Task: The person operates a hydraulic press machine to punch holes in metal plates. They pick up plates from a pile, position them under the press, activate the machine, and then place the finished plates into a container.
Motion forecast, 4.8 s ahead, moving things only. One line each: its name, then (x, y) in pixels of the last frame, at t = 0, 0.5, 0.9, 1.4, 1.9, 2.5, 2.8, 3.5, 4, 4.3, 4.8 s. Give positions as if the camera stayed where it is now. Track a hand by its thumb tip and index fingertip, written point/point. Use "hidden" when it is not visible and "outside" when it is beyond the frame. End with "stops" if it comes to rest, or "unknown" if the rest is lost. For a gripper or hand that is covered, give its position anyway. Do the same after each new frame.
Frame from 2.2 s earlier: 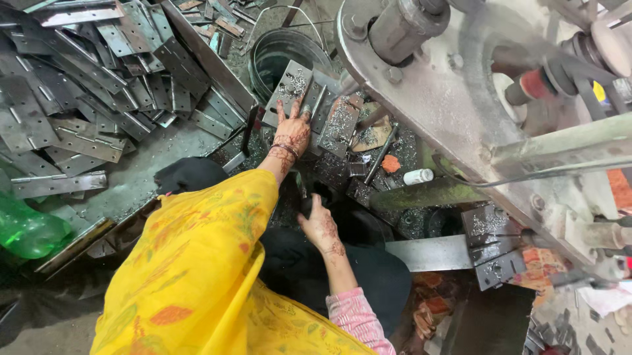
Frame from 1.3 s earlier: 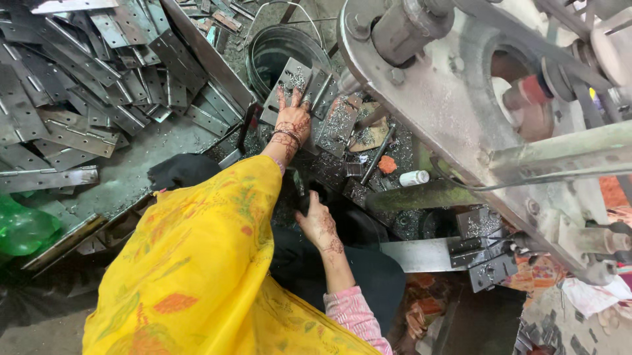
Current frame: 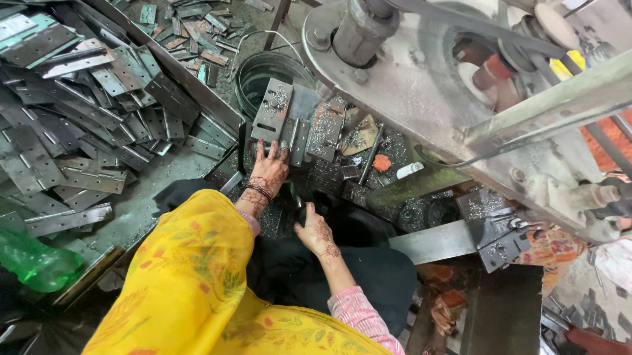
steel hinge: (294, 140) (300, 148) (324, 141) (299, 135) (303, 128) (302, 125) (303, 123) (303, 120) (302, 119) (303, 119) (309, 108)
left hand: (283, 171)/(282, 166) (292, 153)/(291, 143) (293, 134)/(294, 125) (290, 165)/(291, 146) (292, 153)/(295, 148) (294, 151)/(294, 148) (299, 139)/(301, 137) (294, 146)/(295, 142) (293, 145)/(294, 139) (294, 147)/(294, 144) (302, 137)/(301, 133)
right hand: (296, 224)/(309, 202) (307, 198)/(317, 182) (342, 154)/(348, 150) (300, 169)/(299, 152) (292, 232)/(308, 208) (301, 227)/(312, 202) (300, 218)/(314, 195) (293, 229)/(305, 205) (298, 229)/(311, 206) (290, 232)/(301, 212) (297, 228)/(311, 207)

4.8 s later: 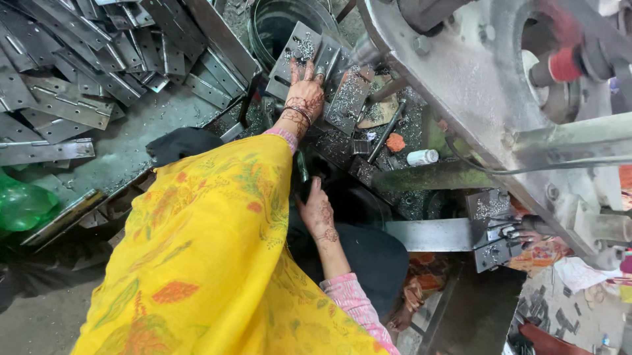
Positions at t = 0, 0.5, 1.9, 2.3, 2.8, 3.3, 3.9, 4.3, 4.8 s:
steel hinge: (8, 81) (8, 81) (8, 81) outside (15, 47) (291, 83) (312, 102) (319, 94) (319, 86)
left hand: (316, 97)/(316, 92) (311, 101)/(313, 91) (143, 90)/(129, 68) (24, 100)/outside (73, 95)/(35, 83) (282, 113)/(290, 100) (294, 125)/(296, 117) (300, 114)/(300, 111) (299, 113)/(299, 108)

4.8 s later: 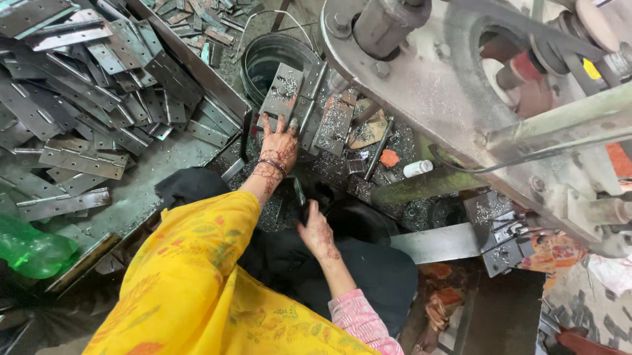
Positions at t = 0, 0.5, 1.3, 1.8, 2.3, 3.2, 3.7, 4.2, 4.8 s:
steel hinge: (305, 120) (307, 110) (311, 100) (308, 97) (315, 92) (298, 136) (314, 160) (302, 144) (304, 125)
left hand: (290, 147)/(291, 143) (294, 140)/(294, 136) (300, 129)/(302, 124) (296, 127)/(296, 121) (299, 118)/(299, 114) (282, 163)/(283, 158) (289, 154)/(293, 144) (283, 145)/(284, 125) (289, 149)/(293, 146)
right hand: (296, 224)/(310, 201) (288, 225)/(303, 206) (288, 224)/(302, 206) (295, 227)/(307, 205) (286, 228)/(301, 208) (293, 225)/(308, 202) (324, 181)/(332, 169) (312, 171)/(313, 156) (295, 229)/(309, 199)

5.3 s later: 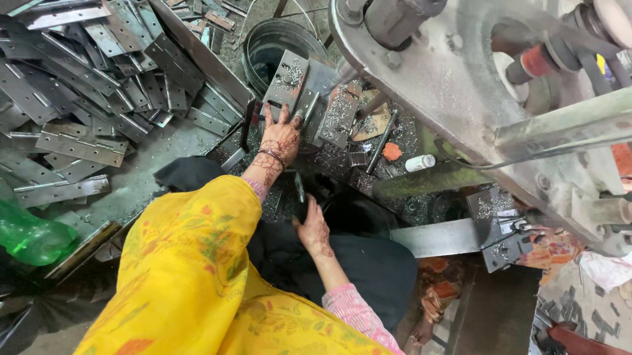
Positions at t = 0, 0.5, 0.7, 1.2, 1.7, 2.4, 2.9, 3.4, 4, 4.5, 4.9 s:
bent metal lever with black grip: (301, 204) (301, 203) (302, 201) (302, 208) (307, 203) (307, 202) (296, 211) (303, 209) (300, 217) (301, 205) (301, 207)
steel hinge: (310, 112) (315, 99) (313, 98) (313, 105) (311, 105) (312, 103) (314, 93) (315, 92) (323, 93) (316, 80) (316, 80)
brownish steel hinge: (83, 145) (83, 145) (83, 145) (83, 145) (83, 145) (83, 145) (83, 145) (83, 145) (83, 145) (83, 145) (68, 148)
left hand: (293, 141)/(297, 132) (301, 124)/(301, 119) (302, 125)/(299, 116) (305, 134)/(302, 130) (305, 135)/(302, 131) (300, 139)/(299, 132) (302, 127)/(305, 114) (304, 120)/(304, 112) (309, 121)/(309, 109) (192, 138)/(185, 121) (70, 142)/(55, 131)
right hand: (293, 219)/(309, 193) (292, 218)/(306, 193) (295, 214)/(309, 190) (294, 218)/(308, 196) (299, 218)/(313, 196) (300, 219)/(314, 195) (288, 221)/(302, 202) (296, 224)/(309, 202) (290, 226)/(305, 206) (290, 219)/(303, 198) (291, 220)/(304, 200)

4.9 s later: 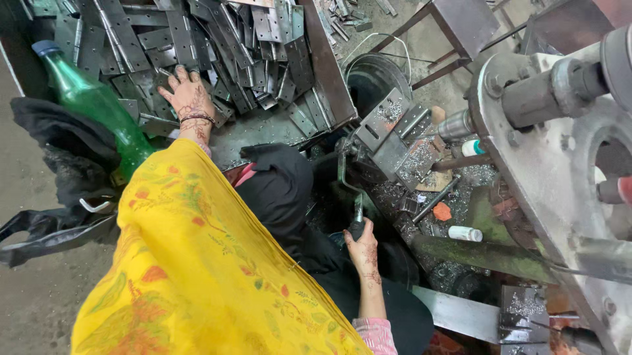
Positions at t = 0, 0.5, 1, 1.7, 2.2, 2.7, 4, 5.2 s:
bent metal lever with black grip: (357, 223) (360, 223) (364, 221) (373, 220) (353, 222) (367, 217) (350, 218) (364, 216)
brownish steel hinge: (202, 94) (199, 95) (386, 137) (398, 152) (404, 147) (407, 138) (415, 126) (400, 145)
left hand: (200, 88)/(194, 75) (212, 114)/(189, 93) (351, 151)/(377, 144) (371, 166)/(376, 159) (372, 166)/(381, 156) (382, 153)/(381, 149) (386, 148)/(387, 141) (366, 167)/(367, 160)

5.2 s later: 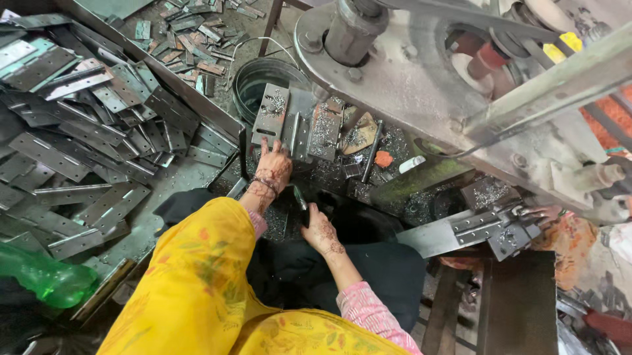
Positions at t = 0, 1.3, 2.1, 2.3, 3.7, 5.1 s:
brownish steel hinge: (296, 136) (317, 152) (309, 139) (303, 139) (298, 127) (302, 115)
left hand: (285, 170)/(283, 163) (293, 142)/(292, 133) (301, 162)/(300, 152) (295, 160)/(295, 152) (291, 151)/(291, 148) (293, 142)/(294, 141)
right hand: (300, 227)/(310, 205) (333, 176)/(337, 166) (308, 229)/(323, 201) (304, 225)/(321, 202) (297, 232)/(311, 211) (296, 230)/(308, 211)

